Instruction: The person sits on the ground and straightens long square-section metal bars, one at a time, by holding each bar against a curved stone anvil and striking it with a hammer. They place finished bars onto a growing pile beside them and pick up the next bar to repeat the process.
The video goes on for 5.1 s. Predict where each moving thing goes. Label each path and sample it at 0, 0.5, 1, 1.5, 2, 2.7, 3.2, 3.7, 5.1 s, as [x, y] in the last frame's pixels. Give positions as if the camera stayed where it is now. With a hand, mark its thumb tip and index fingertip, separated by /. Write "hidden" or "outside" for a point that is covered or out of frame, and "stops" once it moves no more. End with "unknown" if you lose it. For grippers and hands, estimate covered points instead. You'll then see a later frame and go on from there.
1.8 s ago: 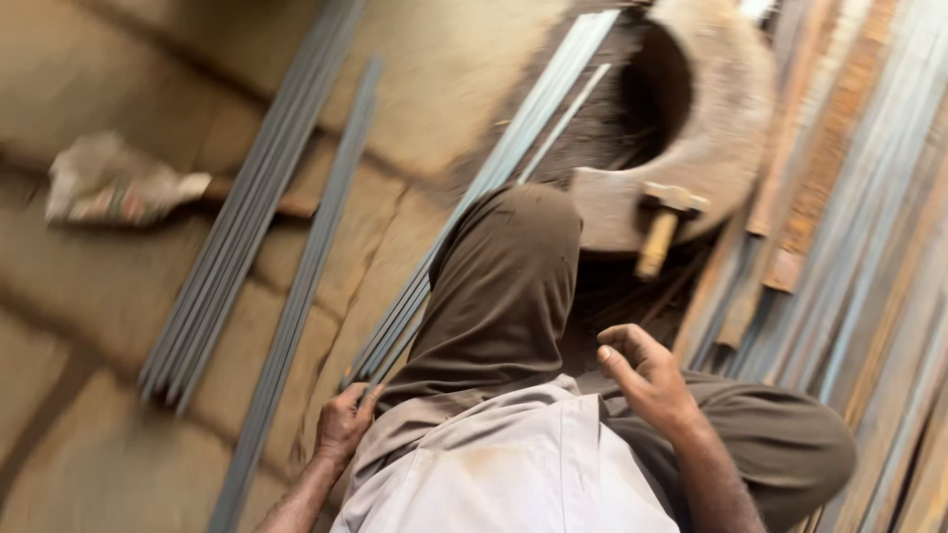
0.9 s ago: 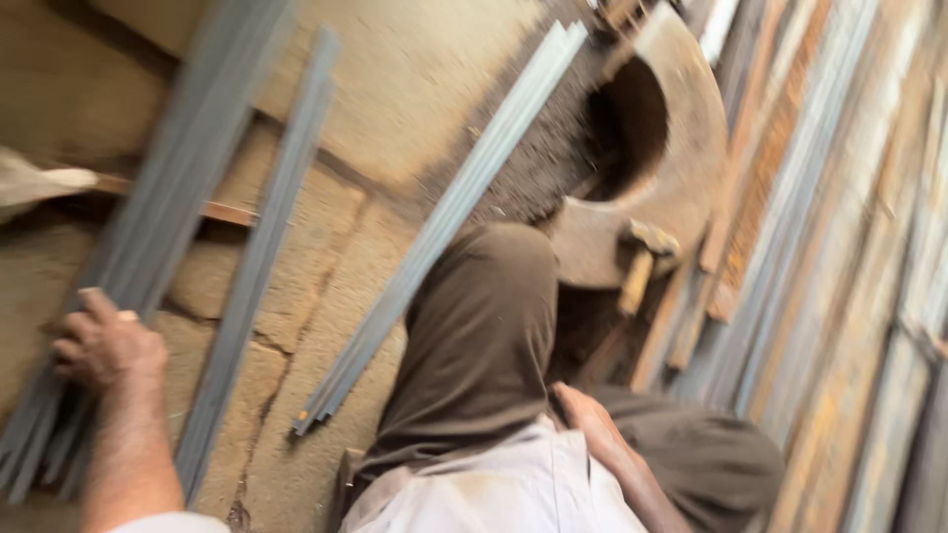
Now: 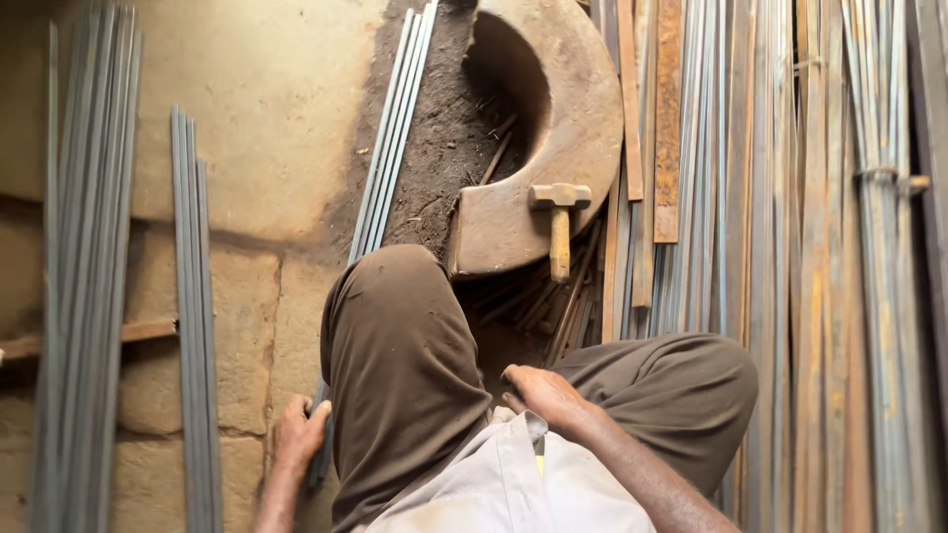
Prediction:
wooden-handled hammer: [560, 224] [560, 224] [560, 224] [553, 220] [530, 240] [570, 192] [543, 189] [521, 245] [525, 267]
square grey metal bar: [370, 244] [382, 229] [376, 343] [320, 367] [317, 369] [317, 366] [319, 368] hidden [319, 357]
left hand: [336, 389]/[315, 395] [277, 466]/[269, 484] [258, 476]/[252, 470] [193, 495]/[170, 522] [192, 491]/[163, 530] [188, 484]/[179, 509] [199, 487]/[192, 502] [209, 456]/[192, 472] [270, 400]/[275, 398]
right hand: [506, 398]/[512, 384] [421, 274]/[417, 272] [365, 364]/[372, 355] [533, 235]/[546, 236] [527, 247]/[539, 229] [545, 241]/[555, 239] [519, 236]/[535, 222] [503, 267]/[508, 275] [517, 283]/[517, 291]

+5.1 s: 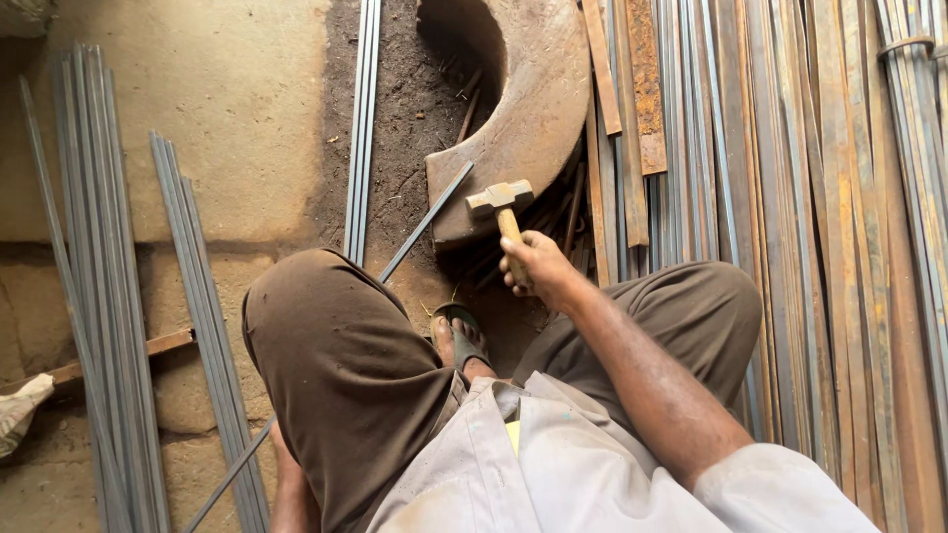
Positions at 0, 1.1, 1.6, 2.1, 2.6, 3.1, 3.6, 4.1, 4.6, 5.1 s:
wooden-handled hammer: [507, 222] [501, 169] [501, 177] [504, 176] [531, 176] stops
square grey metal bar: [333, 343] [322, 361] [324, 363] [321, 360] [413, 248] [404, 240] [475, 151] [597, 118] [757, 54] [680, 93]
left hand: [294, 388]/[300, 387] [263, 422]/[251, 439] [269, 437]/[258, 447] [268, 431]/[246, 445] [357, 328]/[341, 306] [347, 365]/[331, 357] [387, 274]/[387, 258] [561, 185]/[566, 200] [716, 85]/[758, 95] [657, 64]/[675, 85]
right hand: [505, 240]/[509, 249] [497, 201]/[510, 192] [502, 191]/[511, 183] [501, 206]/[519, 198] [525, 210]/[546, 198] [556, 284]/[562, 261] [569, 295]/[577, 274] [608, 264]/[579, 259] [820, 186]/[731, 176] [696, 235]/[645, 257]

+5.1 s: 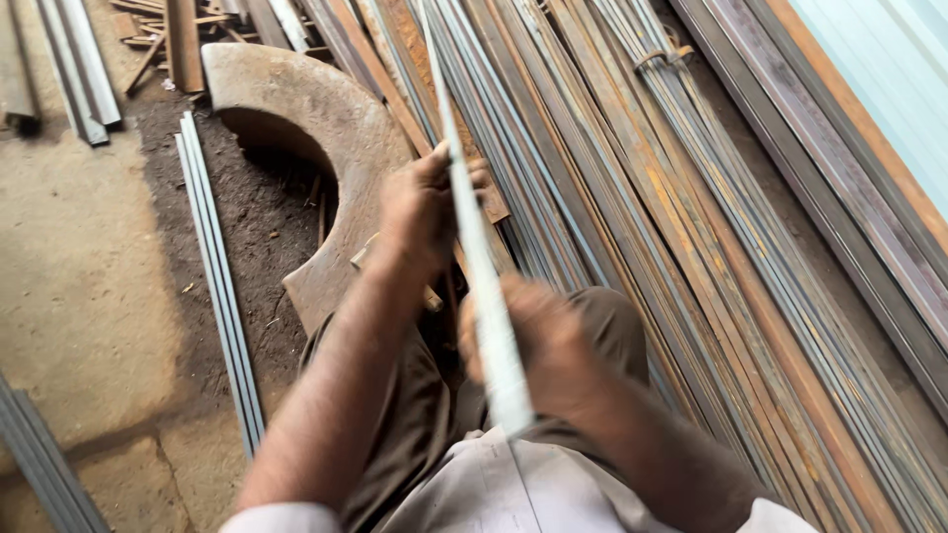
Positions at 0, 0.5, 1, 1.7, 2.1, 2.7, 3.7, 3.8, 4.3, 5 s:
wooden-handled hammer: [379, 259] [379, 259] [385, 253] [356, 140] [357, 194] [382, 259] stops
square grey metal bar: [459, 178] [327, 246] [336, 253] [339, 254] [333, 247] [329, 238] [485, 138] [490, 133] [505, 136] [309, 239]
left hand: [442, 152]/[465, 162] [255, 420]/[264, 432] [271, 438]/[283, 452] [272, 444]/[278, 448] [270, 445]/[271, 453] [265, 424]/[265, 417] [481, 169]/[509, 171] [483, 163]/[513, 162] [489, 159]/[526, 147] [260, 415]/[250, 426]
right hand: [508, 294]/[476, 327] [456, 312]/[458, 295] [396, 257]/[400, 274] [380, 196]/[387, 186] [371, 224]/[386, 219] [417, 315]/[429, 289] [575, 284]/[515, 279] [581, 271]/[519, 275] [607, 256]/[537, 278] [471, 362]/[463, 352]

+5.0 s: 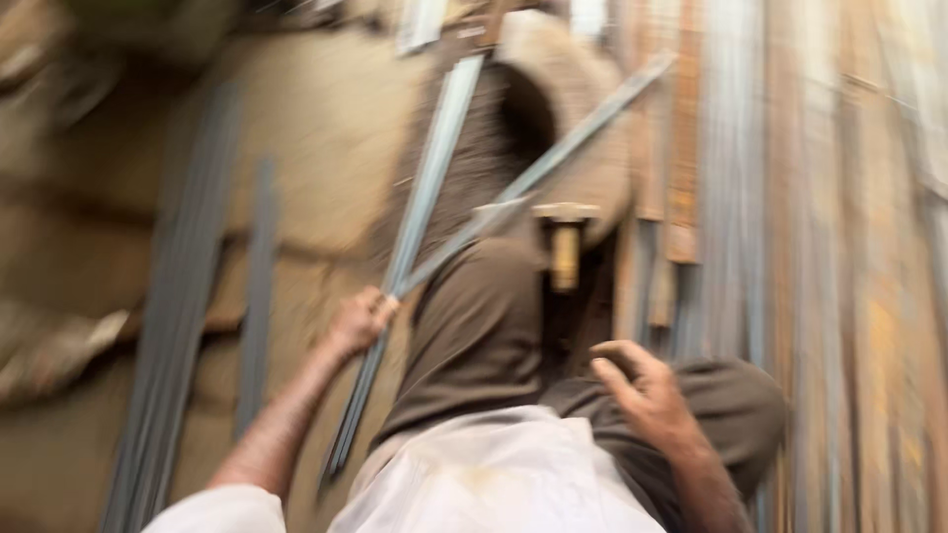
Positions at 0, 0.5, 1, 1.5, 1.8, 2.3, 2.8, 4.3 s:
square grey metal bar: [512, 192] [344, 287] [178, 291] [184, 333] hidden hidden hidden hidden
square grey metal bar: hidden hidden hidden hidden hidden [413, 283] [387, 267] [313, 382]
left hand: [401, 302]/[388, 306] [321, 503]/[321, 511] [169, 428]/[156, 441] [185, 430]/[149, 419] [333, 424]/[330, 417] [350, 437]/[347, 433] [342, 451]/[345, 457] [247, 430]/[226, 445]
right hand: [595, 365]/[590, 353] [488, 410]/[484, 393] [495, 390]/[500, 376] [497, 394]/[498, 381] [532, 321]/[539, 290] [565, 295]/[582, 252] [404, 269]/[418, 260] [549, 272]/[570, 263]

